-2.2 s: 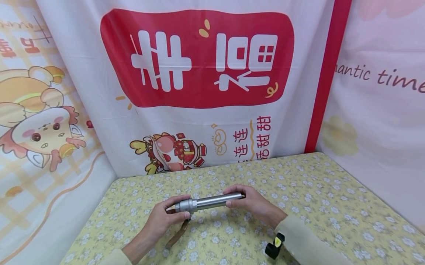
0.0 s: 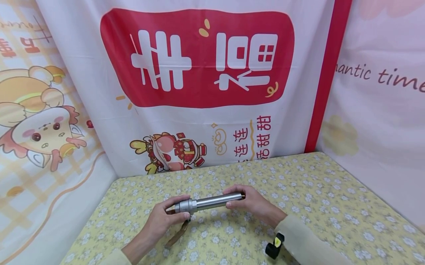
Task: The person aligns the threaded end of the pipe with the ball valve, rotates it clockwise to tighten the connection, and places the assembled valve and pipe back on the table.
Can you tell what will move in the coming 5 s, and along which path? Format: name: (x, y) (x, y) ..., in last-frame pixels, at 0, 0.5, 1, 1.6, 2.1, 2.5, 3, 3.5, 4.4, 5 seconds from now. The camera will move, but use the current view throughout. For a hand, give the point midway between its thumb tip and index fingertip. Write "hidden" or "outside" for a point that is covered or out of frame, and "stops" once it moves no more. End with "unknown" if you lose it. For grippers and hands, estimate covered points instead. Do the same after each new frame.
metal ball valve with brown lever handle: (185, 207) (185, 209) (185, 209) (187, 208) (190, 205) (195, 201) (204, 193) (212, 185) (223, 181) (223, 182)
silver steel pipe: (219, 200) (219, 201) (219, 202) (220, 200) (221, 199) (225, 195) (230, 188) (237, 180) (244, 178) (245, 178)
left hand: (187, 203) (188, 205) (187, 207) (188, 206) (191, 205) (196, 200) (204, 193) (211, 186) (222, 182) (223, 183)
right hand: (221, 199) (221, 199) (221, 200) (220, 199) (222, 199) (226, 194) (234, 186) (240, 179) (249, 177) (249, 178)

